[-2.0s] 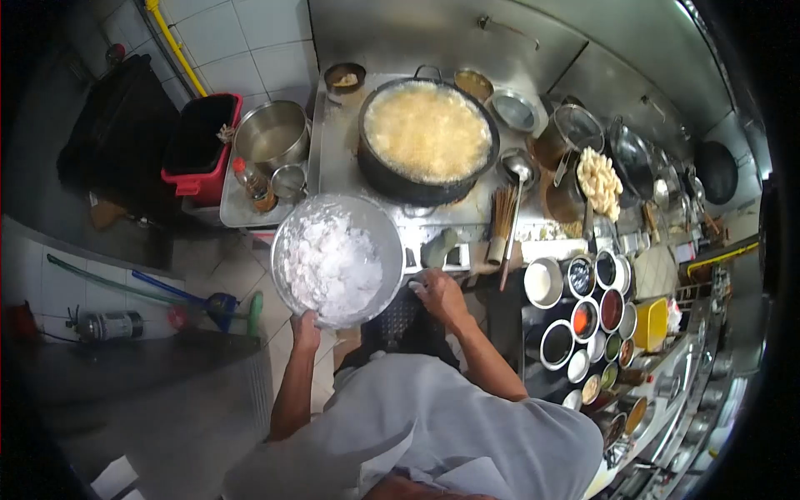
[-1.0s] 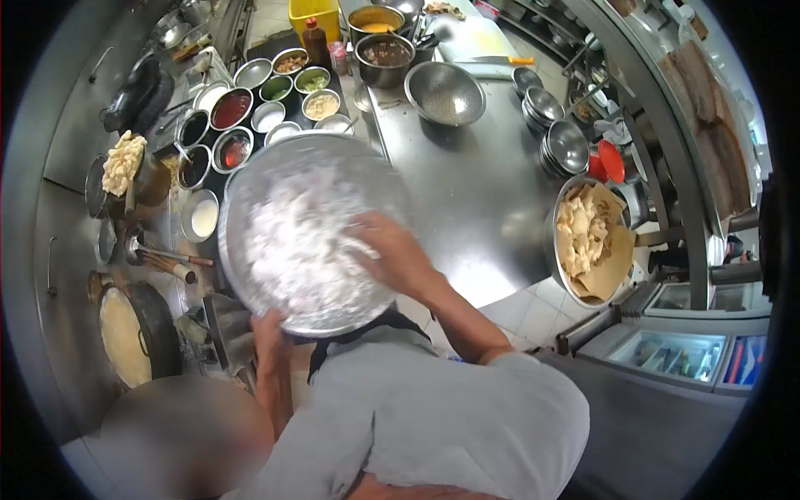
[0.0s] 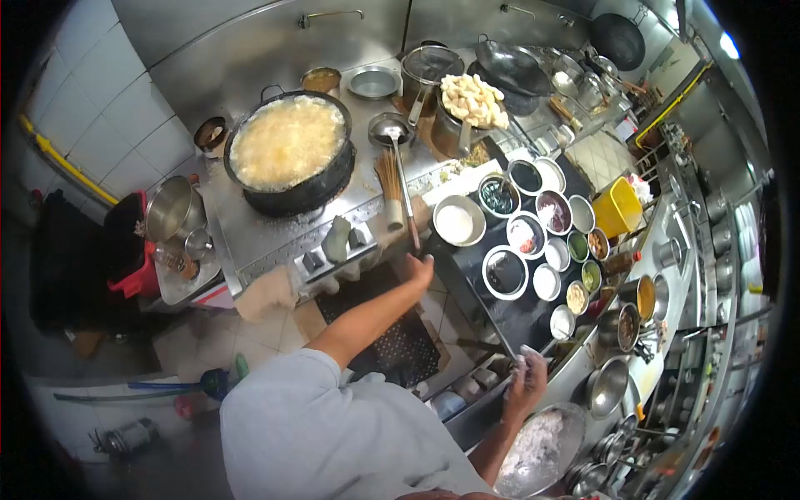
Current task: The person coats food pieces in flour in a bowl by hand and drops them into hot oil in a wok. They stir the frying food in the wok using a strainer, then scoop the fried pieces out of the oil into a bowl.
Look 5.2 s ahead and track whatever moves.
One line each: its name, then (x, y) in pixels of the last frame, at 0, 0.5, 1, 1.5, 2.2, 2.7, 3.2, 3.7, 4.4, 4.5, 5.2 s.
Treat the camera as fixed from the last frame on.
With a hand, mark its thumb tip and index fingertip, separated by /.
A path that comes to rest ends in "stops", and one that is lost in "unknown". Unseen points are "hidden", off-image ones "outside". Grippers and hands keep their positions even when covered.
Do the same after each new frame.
long-handled steel ladle: (400, 169) (391, 151) (378, 92) (386, 82) (408, 73) (418, 55) (414, 96) (410, 100) (305, 104) stops
wire mesh strainer: (431, 69) (431, 69) (431, 69) (431, 69) (431, 69) (431, 69) (431, 69) (432, 66) (343, 64) (325, 68) (339, 90)
left hand: (429, 255)/(411, 253) (411, 205)/(402, 207) (387, 125)/(381, 125) (382, 93)/(389, 95) (362, 138)/(383, 139) (379, 162)/(389, 164) (414, 206)/(401, 199) (424, 226)/(406, 206) (310, 302)/(308, 303) (287, 325)/(284, 328) (320, 382)/(316, 385)
right hand: (522, 361)/(526, 352) (434, 244)/(434, 233) (414, 189)/(413, 182) (424, 166)/(419, 166) (407, 135)/(404, 135) (403, 124)/(400, 125) (425, 136)/(417, 142) (427, 109)/(419, 107) (384, 134)/(383, 116) (380, 125)/(374, 107) (397, 133)/(391, 122)

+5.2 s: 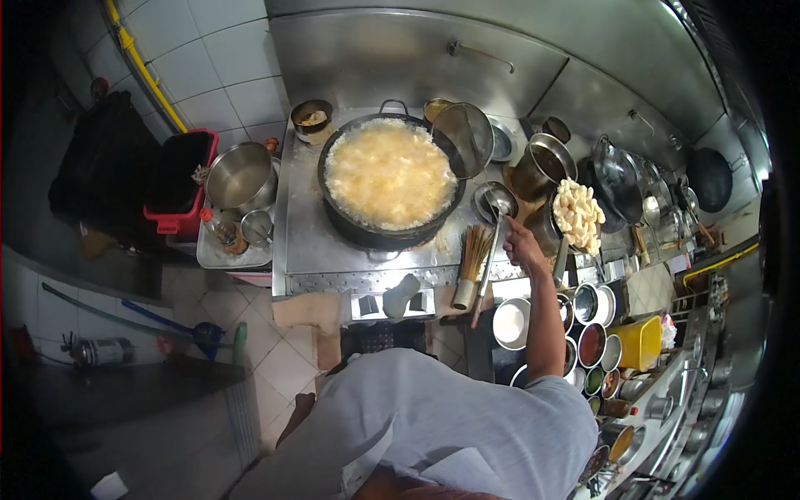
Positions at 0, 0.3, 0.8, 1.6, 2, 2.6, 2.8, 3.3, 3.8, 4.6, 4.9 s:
wire mesh strainer: (464, 142) (486, 142) (410, 148) (399, 142) (383, 140) (371, 125) (335, 84) (355, 85) (363, 151) (364, 150) (362, 160)
left hand: (317, 399)/(312, 400) (322, 385)/(318, 387) (315, 387)/(315, 392) (320, 395)/(324, 400) (324, 401)/(326, 404) (319, 401)/(323, 405) (319, 401)/(322, 402) (337, 408)/(332, 407) (310, 388)/(315, 391) (322, 395)/(326, 395) (325, 397)/(326, 397)
right hand: (510, 235)/(507, 217) (504, 244)/(504, 225) (435, 201)/(438, 204) (411, 163)/(398, 160) (399, 181)/(386, 178) (418, 195)/(407, 181) (390, 153)/(381, 129) (387, 195)/(389, 166) (374, 262)/(381, 230) (344, 242)/(360, 216) (360, 256)/(369, 228)

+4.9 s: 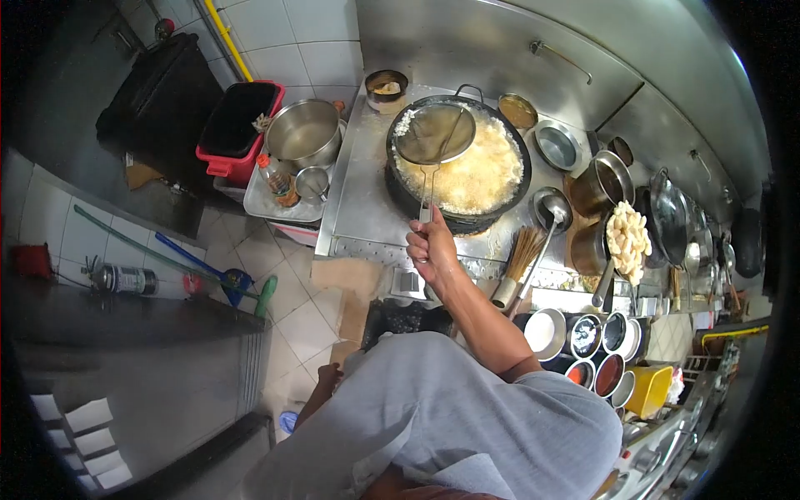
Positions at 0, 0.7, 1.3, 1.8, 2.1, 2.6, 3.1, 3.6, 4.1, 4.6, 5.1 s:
wire mesh strainer: (434, 136) (433, 77) (473, 60) (530, 126) (530, 130) (518, 146) (506, 166) (498, 170) (493, 178) (500, 170) (525, 157)
left hand: (341, 366)/(342, 366) (341, 368)/(340, 368) (341, 359)/(343, 362) (333, 331)/(336, 337) (340, 347)/(340, 352) (342, 371)/(339, 371) (339, 360)/(339, 363) (343, 365)/(339, 364) (343, 366)/(343, 367) (343, 359)/(344, 364) (345, 352)/(344, 356)
right hand: (421, 230)/(433, 203) (455, 179)/(458, 154) (519, 185)/(523, 151) (569, 229)/(568, 198) (576, 218)/(574, 197) (568, 220)/(562, 202) (554, 235)/(546, 219) (540, 238)/(532, 221) (522, 239)/(515, 225) (531, 257)/(526, 239) (546, 250)/(545, 232)

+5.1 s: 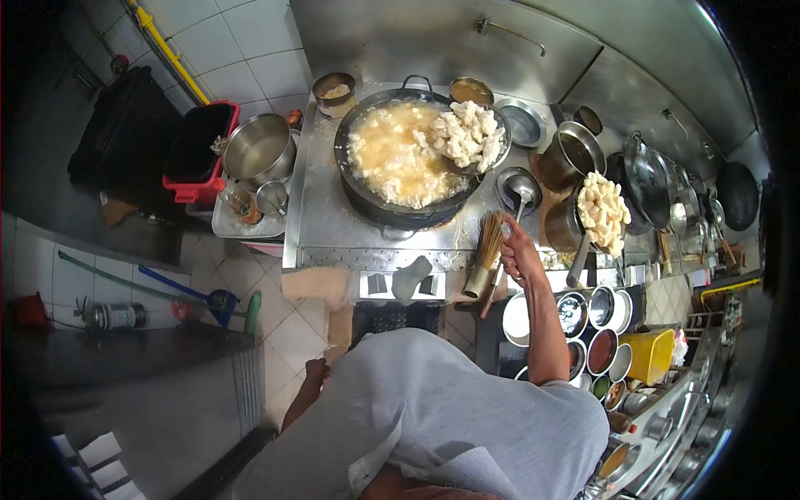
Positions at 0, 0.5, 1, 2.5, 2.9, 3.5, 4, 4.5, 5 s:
wire mesh strainer: (472, 141) (459, 131) (458, 106) (493, 154) (501, 125) (483, 133) (492, 124) (449, 107) (331, 87)
left hand: (328, 359)/(327, 364) (329, 361)/(331, 366) (329, 365)/(328, 367) (327, 361)/(324, 365) (326, 360)/(327, 364) (329, 360)/(331, 363) (328, 358)/(329, 361) (333, 365)/(330, 365) (336, 375)/(336, 377)
right hand: (506, 236)/(505, 216) (491, 225)/(494, 200) (504, 234)/(507, 205) (485, 257)/(495, 239) (505, 234)/(514, 215) (512, 233)/(513, 211) (509, 235)/(511, 216) (475, 216)/(478, 197) (395, 126)/(380, 108)

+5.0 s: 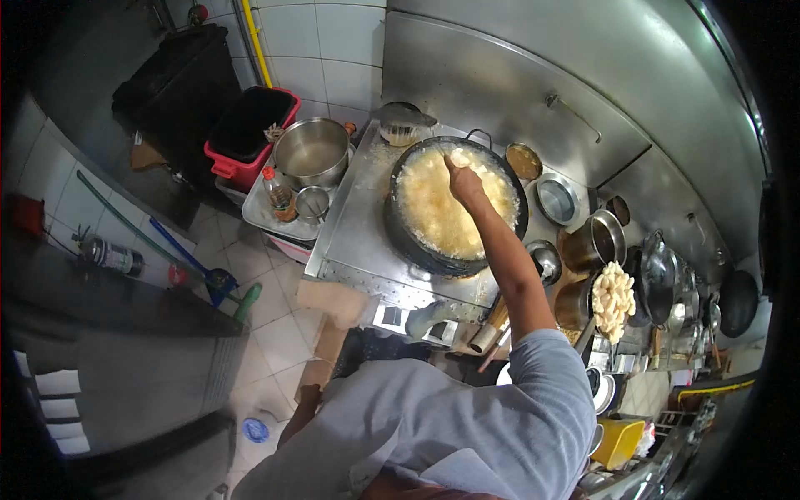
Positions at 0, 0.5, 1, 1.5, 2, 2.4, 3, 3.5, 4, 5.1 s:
wire mesh strainer: (409, 119) (472, 134) (501, 177) (467, 182) (424, 185) (435, 169) (457, 180) (454, 245) (465, 188) (523, 184)
left hand: (322, 389)/(320, 391) (316, 378)/(314, 378) (318, 364)/(317, 369) (317, 375)/(317, 378) (322, 373)/(318, 376) (318, 382)/(316, 381) (319, 370)/(319, 377) (326, 366)/(322, 368) (321, 374)/(321, 380) (321, 368)/(319, 373)
right hand: (456, 176)/(447, 154) (547, 217)/(536, 197) (591, 245)/(577, 224) (573, 292)/(565, 266) (477, 313)/(475, 286) (456, 289)/(458, 264) (526, 311)/(526, 283) (552, 348)/(545, 322) (529, 326)/(531, 302) (577, 308)/(578, 284)

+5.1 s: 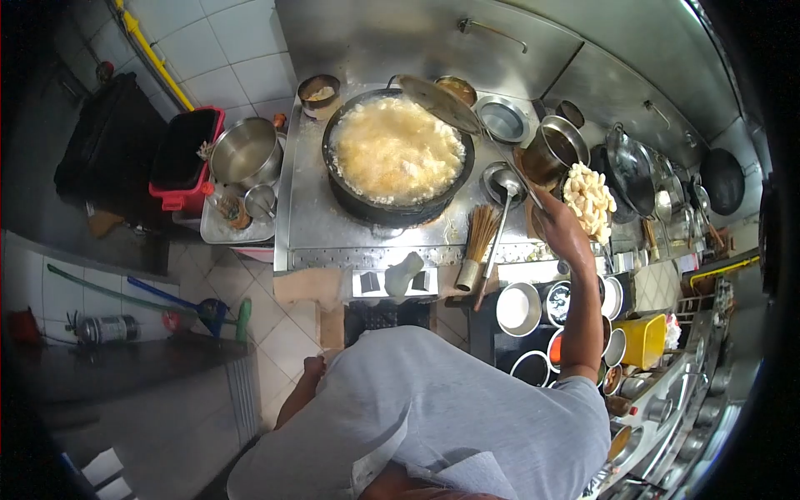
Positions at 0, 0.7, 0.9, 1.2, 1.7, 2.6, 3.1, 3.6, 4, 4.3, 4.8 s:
wire mesh strainer: (442, 106) (445, 99) (441, 103) (434, 116) (434, 129) (425, 134) (428, 140) (451, 118) (447, 116) (457, 115) (447, 103)
left hand: (324, 357)/(324, 363) (326, 369)/(330, 374) (333, 375)/(333, 380) (337, 374)/(337, 374) (338, 381)/(339, 381) (332, 373)/(332, 373) (329, 374)/(329, 374) (321, 369)/(318, 372) (321, 368)/(319, 372) (323, 369)/(320, 373) (325, 357)/(324, 361)
right hand: (544, 214)/(537, 189) (535, 143)/(522, 129) (528, 148)/(517, 136) (519, 156)/(506, 148) (509, 169)/(496, 160) (493, 194)/(481, 183) (480, 215)/(474, 200) (477, 211)/(480, 192) (473, 212)/(479, 188) (489, 223)/(493, 201) (490, 218)/(493, 193)

